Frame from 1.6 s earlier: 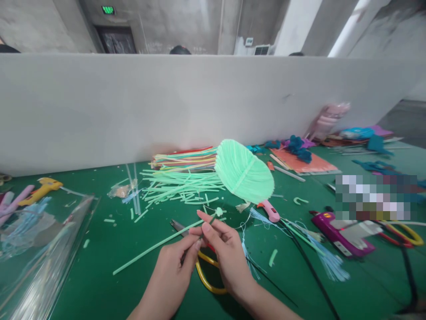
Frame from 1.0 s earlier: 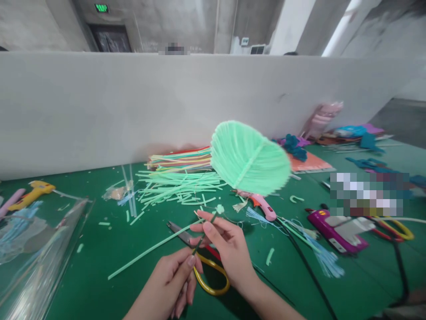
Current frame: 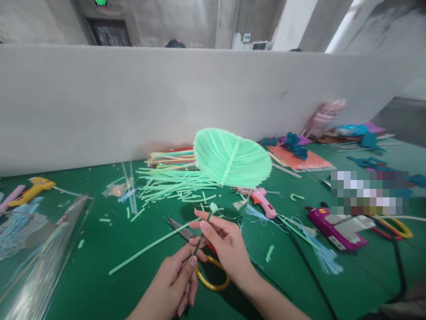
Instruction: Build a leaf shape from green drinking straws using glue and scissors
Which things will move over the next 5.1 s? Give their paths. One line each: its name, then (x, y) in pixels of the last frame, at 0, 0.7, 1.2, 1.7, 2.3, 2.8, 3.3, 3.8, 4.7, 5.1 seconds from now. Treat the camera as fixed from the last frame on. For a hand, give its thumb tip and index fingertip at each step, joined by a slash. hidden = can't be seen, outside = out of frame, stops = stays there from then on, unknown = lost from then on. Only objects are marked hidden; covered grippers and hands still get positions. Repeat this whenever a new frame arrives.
green leaf on a wire stem: (232, 159) (251, 158) (232, 161) (223, 167) (215, 158) (215, 159) (202, 168) (186, 168) (147, 166) (154, 165)
long green fuzzy straw: (165, 237) (165, 237) (165, 237) (165, 237) (165, 237) (165, 237) (165, 237) (165, 237) (165, 237) (186, 221)
thin dark green stem piece: (193, 256) (131, 261) (152, 252) (158, 251) (159, 252) (159, 252) hidden hidden hidden hidden
left hand: (199, 253)/(206, 254) (137, 257)/(145, 263) (156, 251)/(162, 262) (161, 254)/(164, 263) (161, 255)/(164, 264) (161, 257)/(165, 264) (105, 225)/(93, 208) (188, 245)/(193, 235) (145, 218)/(150, 218) (144, 221)/(149, 222)
right hand: (201, 221)/(194, 212) (214, 208)/(207, 203) (202, 216)/(198, 216) (195, 225)/(194, 215) (190, 234)/(185, 248) (190, 235)/(184, 251) (188, 239)/(181, 248) (176, 263)/(180, 266) (184, 253)/(179, 257) (157, 239)/(159, 237)

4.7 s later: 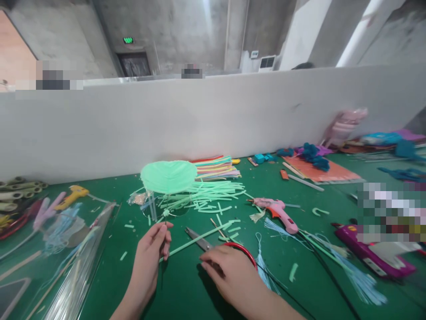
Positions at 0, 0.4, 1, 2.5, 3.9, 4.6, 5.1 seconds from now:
green leaf on a wire stem: (169, 178) (176, 177) (177, 170) (188, 178) (228, 216) (214, 222) (193, 223)
long green fuzzy straw: (189, 243) (205, 231) (274, 240) (228, 239) (208, 252) (191, 258) (175, 255)
left hand: (168, 226)/(171, 226) (168, 229)/(170, 230) (165, 232)/(168, 230) (176, 236)/(176, 232) (189, 242)/(187, 233) (185, 235)/(191, 236) (163, 225)/(164, 226)
right hand: (204, 263)/(199, 267) (176, 248)/(178, 246) (236, 217)/(232, 218) (215, 232)/(210, 221) (205, 239)/(195, 240) (196, 265)/(189, 247) (214, 275)/(210, 263)

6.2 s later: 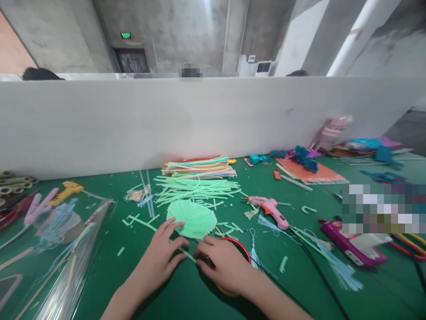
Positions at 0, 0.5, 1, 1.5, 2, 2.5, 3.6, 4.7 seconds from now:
green leaf on a wire stem: (191, 219) (191, 218) (192, 219) (192, 219) (179, 220) (165, 238) (172, 238) (169, 239)
long green fuzzy straw: (181, 249) (163, 238) (158, 241) (151, 242) (149, 252) (144, 268) (153, 263) (153, 263)
left hand: (181, 249)/(184, 250) (177, 241)/(182, 244) (178, 240)/(180, 244) (179, 243)/(181, 246) (178, 243)/(182, 245) (183, 251)/(185, 256) (163, 243)/(164, 240) (151, 260)/(152, 263)
right hand: (200, 261)/(197, 259) (201, 260)/(197, 259) (203, 261)/(199, 262) (202, 264)/(200, 262) (196, 260)/(191, 257) (186, 287)/(187, 282) (245, 206)/(239, 207) (202, 212)/(202, 213)

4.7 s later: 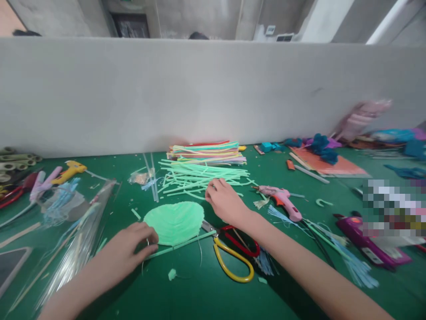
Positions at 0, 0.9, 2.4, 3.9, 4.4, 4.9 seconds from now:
green leaf on a wire stem: (174, 223) (178, 221) (184, 217) stops
long green fuzzy straw: (156, 254) (156, 254) (156, 254) (175, 241) (171, 248) (172, 238)
left hand: (155, 242)/(156, 245) (151, 250)/(149, 258) (164, 236)/(165, 232) (148, 257)/(147, 248) (126, 259)/(128, 260) unknown
right hand: (209, 197)/(208, 198) (187, 247)/(189, 243) (208, 230)/(210, 233) (224, 231)/(224, 230) (220, 232)/(218, 235) (223, 231)/(218, 229)

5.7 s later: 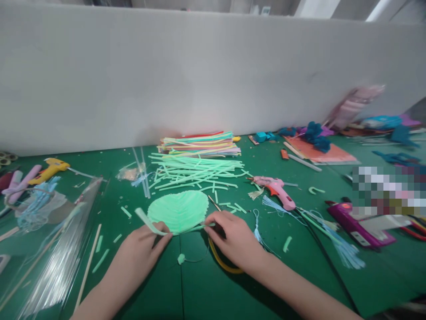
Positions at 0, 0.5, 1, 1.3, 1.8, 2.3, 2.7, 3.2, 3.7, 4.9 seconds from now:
long green fuzzy straw: (168, 234) (162, 230) (164, 233) (167, 233) (166, 226) (166, 226) (167, 216) (184, 215) (198, 227) (173, 226)
left hand: (171, 231)/(170, 240) (173, 229)/(172, 238) (175, 231)/(173, 238) (176, 231)/(175, 239) (176, 231)/(173, 240) (175, 231)/(177, 237) (175, 229)/(178, 233) (179, 227)/(183, 230) (175, 227)/(173, 229) (175, 229)/(176, 230)
right hand: (210, 228)/(206, 228) (196, 224)/(190, 220) (201, 222)/(196, 226) (198, 223)/(190, 226) (189, 231)/(177, 229) (184, 232)/(177, 226) (183, 231)/(177, 232) (180, 231)/(179, 224) (184, 231)/(180, 232) (181, 238)/(181, 229)

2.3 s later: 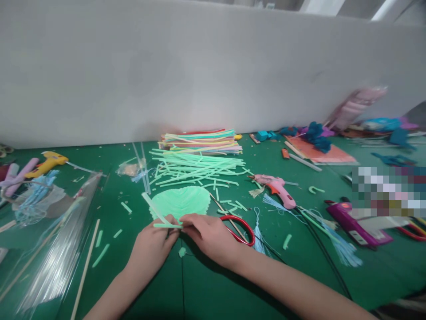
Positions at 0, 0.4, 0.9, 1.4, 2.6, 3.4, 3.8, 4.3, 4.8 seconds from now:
long green fuzzy straw: (166, 222) (168, 213) (186, 211) (199, 224) (174, 222) (160, 215) (171, 211) (192, 219) (193, 210)
left hand: (176, 227)/(178, 233) (176, 225)/(179, 229) (180, 223)/(184, 226) (177, 223)/(174, 225) (176, 225)/(177, 226) (146, 209)/(152, 214) (164, 233)/(161, 233) (173, 227)/(179, 229) (173, 225)/(177, 227)
right hand: (185, 228)/(178, 222) (184, 228)/(179, 229) (182, 228)/(180, 221) (186, 227)/(182, 229) (182, 235)/(182, 225) (179, 230)/(181, 231) (182, 228)/(184, 232) (179, 230)/(182, 237) (178, 229)/(180, 233)

